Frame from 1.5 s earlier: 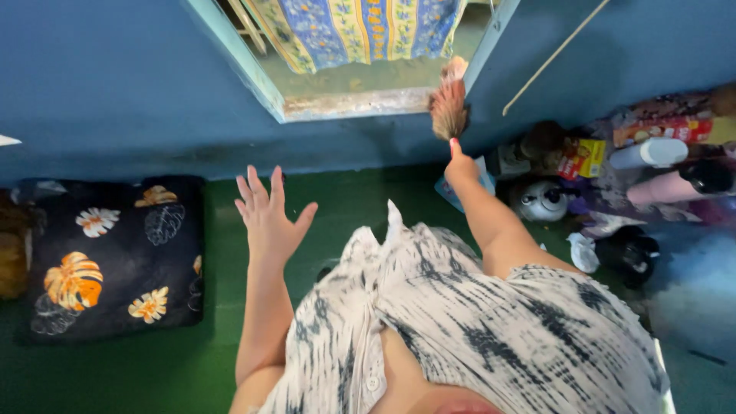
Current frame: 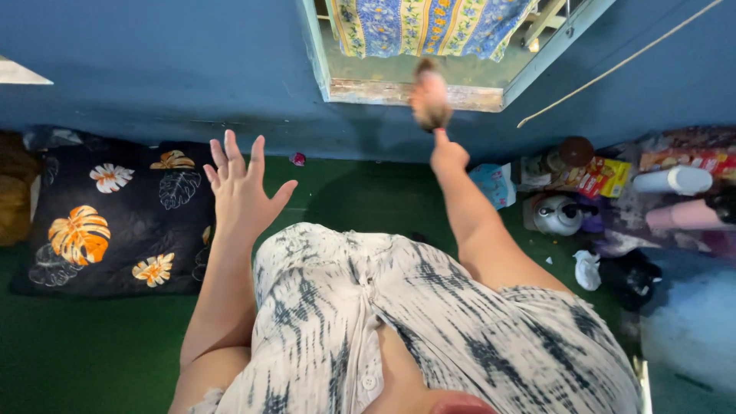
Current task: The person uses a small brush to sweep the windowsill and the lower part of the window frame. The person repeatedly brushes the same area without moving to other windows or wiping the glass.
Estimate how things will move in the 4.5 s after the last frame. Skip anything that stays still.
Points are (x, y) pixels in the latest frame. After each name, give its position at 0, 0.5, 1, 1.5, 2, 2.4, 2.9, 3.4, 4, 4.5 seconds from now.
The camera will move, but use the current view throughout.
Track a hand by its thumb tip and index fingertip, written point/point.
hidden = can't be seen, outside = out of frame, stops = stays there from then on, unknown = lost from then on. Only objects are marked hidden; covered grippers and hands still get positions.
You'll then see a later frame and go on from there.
feather duster with red handle: (431, 103) (479, 113) (337, 79) outside outside outside outside outside outside outside
left hand: (296, 185)/(259, 136) (312, 194)/(271, 151) (289, 197)/(247, 155) (203, 163)/(154, 115) (204, 139)/(170, 87) (209, 133)/(175, 81) (230, 119)/(191, 74) (245, 110)/(198, 70) (221, 111)/(173, 69) (204, 116)/(165, 67)
right hand: (441, 143)/(438, 130) (464, 158)/(472, 142) (345, 126)/(353, 107) (261, 13)/outside outside outside outside outside outside outside

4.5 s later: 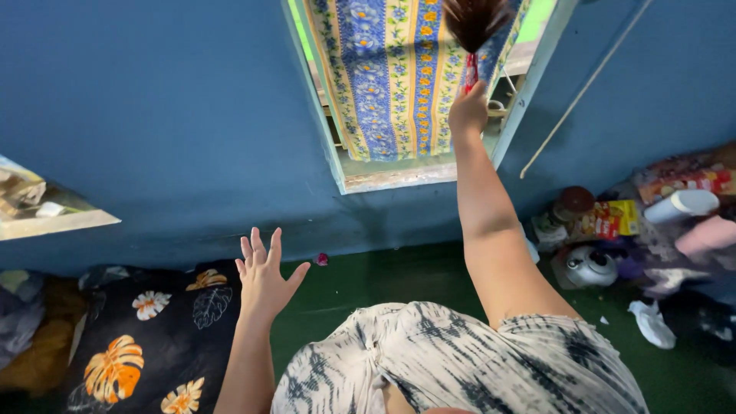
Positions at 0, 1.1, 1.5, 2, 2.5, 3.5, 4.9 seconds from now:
feather duster with red handle: (474, 25) (381, 153) (437, 155) (492, 187) (426, 231) (597, 123) hidden
left hand: (309, 265)/(276, 230) (331, 291)/(300, 256) (350, 305)/(311, 278) (367, 332)/(326, 308) (375, 316)/(344, 282) (393, 278)/(371, 240) (316, 232)/(274, 209)
right hand: (463, 87)/(479, 83) (427, 197)/(432, 195) (457, 213)/(467, 211) (490, 234)/(500, 234) (461, 271)/(464, 266) (584, 177)/(600, 160) outside

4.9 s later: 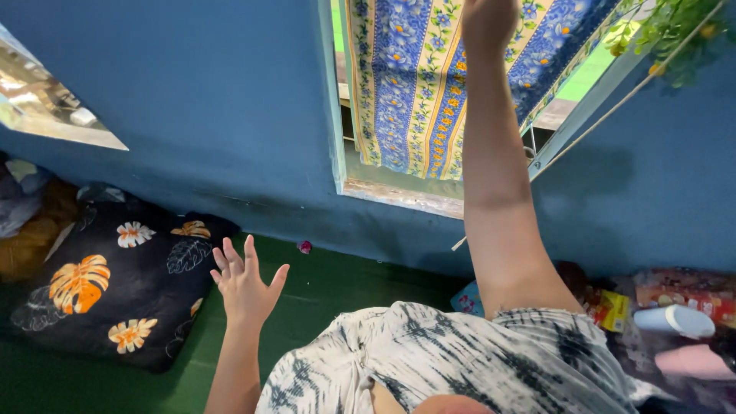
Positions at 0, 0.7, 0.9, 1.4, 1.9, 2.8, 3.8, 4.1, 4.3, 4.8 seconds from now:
feather duster with red handle: hidden (507, 73) (496, 106) (466, 148) (415, 211) (406, 254) (416, 277) (495, 261) (506, 251) (399, 250)
left hand: (287, 267)/(248, 236) (292, 281)/(266, 242) (295, 291)/(275, 249) (303, 294)/(280, 251) (328, 311)/(299, 272) (354, 360)/(341, 322) (310, 396)/(284, 350) (360, 398)/(333, 356) (382, 389)/(351, 353) (365, 389)/(332, 353)
right hand: outside (491, 110)/(511, 95) (459, 161)/(476, 146) (456, 208)/(465, 193) (440, 261)/(435, 243) (429, 302)/(427, 282) (425, 328)/(428, 308) (494, 309)/(499, 292) (501, 295)/(506, 278) (423, 297)/(418, 277)

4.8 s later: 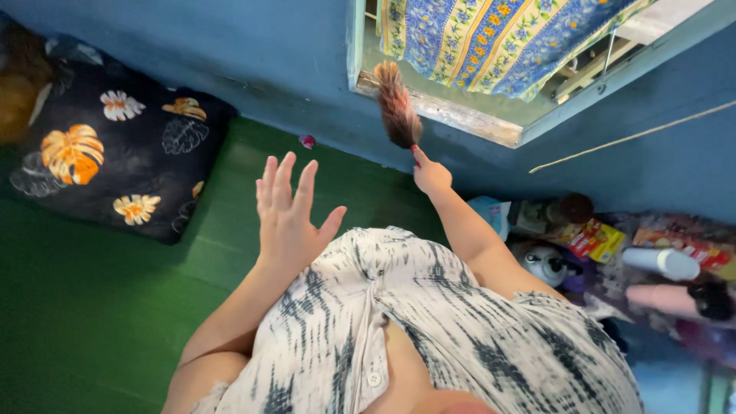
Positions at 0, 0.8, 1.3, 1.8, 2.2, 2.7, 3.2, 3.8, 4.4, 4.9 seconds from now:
feather duster with red handle: (399, 115) (379, 135) (489, 148) (375, 110) (401, 107) (483, 157) (448, 181) (440, 170) (468, 134) (390, 118)
left hand: (346, 207)/(315, 162) (293, 215)/(290, 163) (313, 210)/(295, 159) (351, 216)/(320, 173) (346, 212)/(314, 171) (342, 221)/(333, 173) (304, 218)/(309, 170) (330, 211)/(319, 163) (352, 213)/(330, 168) (330, 205)/(314, 158)
right hand: (415, 167)/(415, 147) (383, 190)/(389, 169) (463, 197)/(477, 181) (390, 164)/(390, 144) (431, 163)/(423, 138) (466, 211)/(477, 190) (431, 216)/(444, 205) (452, 193)/(459, 185) (445, 178)/(457, 160) (402, 168)/(403, 151)

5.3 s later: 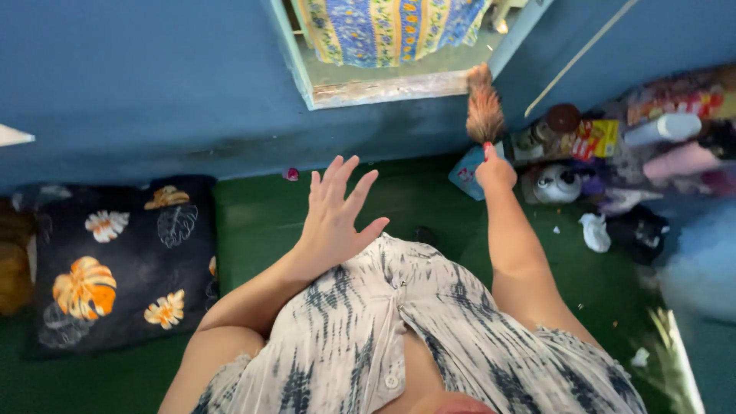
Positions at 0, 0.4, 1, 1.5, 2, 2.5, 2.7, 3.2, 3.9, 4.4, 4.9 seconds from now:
feather duster with red handle: (484, 113) (484, 104) (361, 95) (371, 95) (476, 117) (460, 120) (457, 111) (349, 107) (372, 108) (455, 123) (454, 122)
left hand: (388, 218)/(377, 169) (392, 220)/(376, 171) (385, 256)/(339, 242) (374, 245)/(330, 226) (356, 221)/(334, 178) (354, 237)/(342, 191) (340, 236)/(317, 194) (324, 258)/(277, 239) (337, 256)/(293, 234) (369, 232)/(359, 186) (337, 237)/(312, 196)
right hand: (486, 158)/(487, 145) (484, 150)/(483, 139) (390, 149)/(383, 127) (411, 134)/(401, 117) (485, 164)/(486, 153) (464, 169)/(466, 153) (458, 156)/(459, 145) (370, 156)/(366, 135) (408, 148)/(399, 131) (459, 177)/(461, 157) (456, 175)/(460, 159)

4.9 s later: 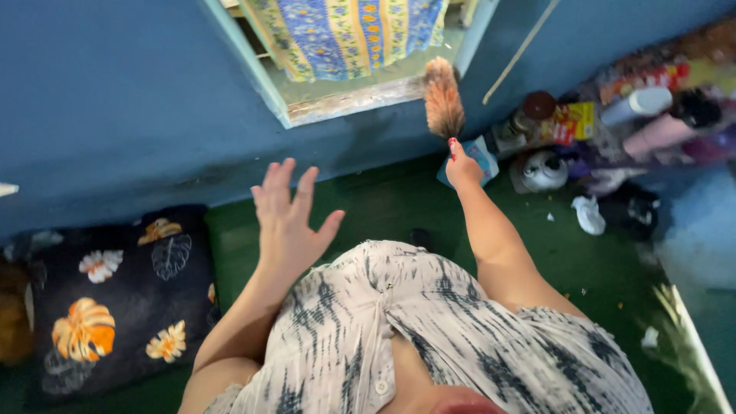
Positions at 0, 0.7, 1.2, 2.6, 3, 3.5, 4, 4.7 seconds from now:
feather duster with red handle: (444, 107) (336, 103) (367, 99) (323, 143) (293, 25) (298, 35) (347, 84) (409, 123)
left hand: (343, 212)/(315, 169) (306, 255)/(250, 254) (315, 245)/(260, 239) (317, 229)/(272, 206) (327, 241)/(278, 231) (331, 235)/(284, 224) (329, 235)/(287, 210) (346, 226)/(309, 195)
right hand: (451, 158)/(453, 143) (369, 140)/(360, 125) (404, 130)/(397, 116) (344, 181)/(341, 166) (317, 84)/(315, 44) (335, 86)/(330, 57) (383, 142)/(382, 120) (420, 172)/(418, 151)

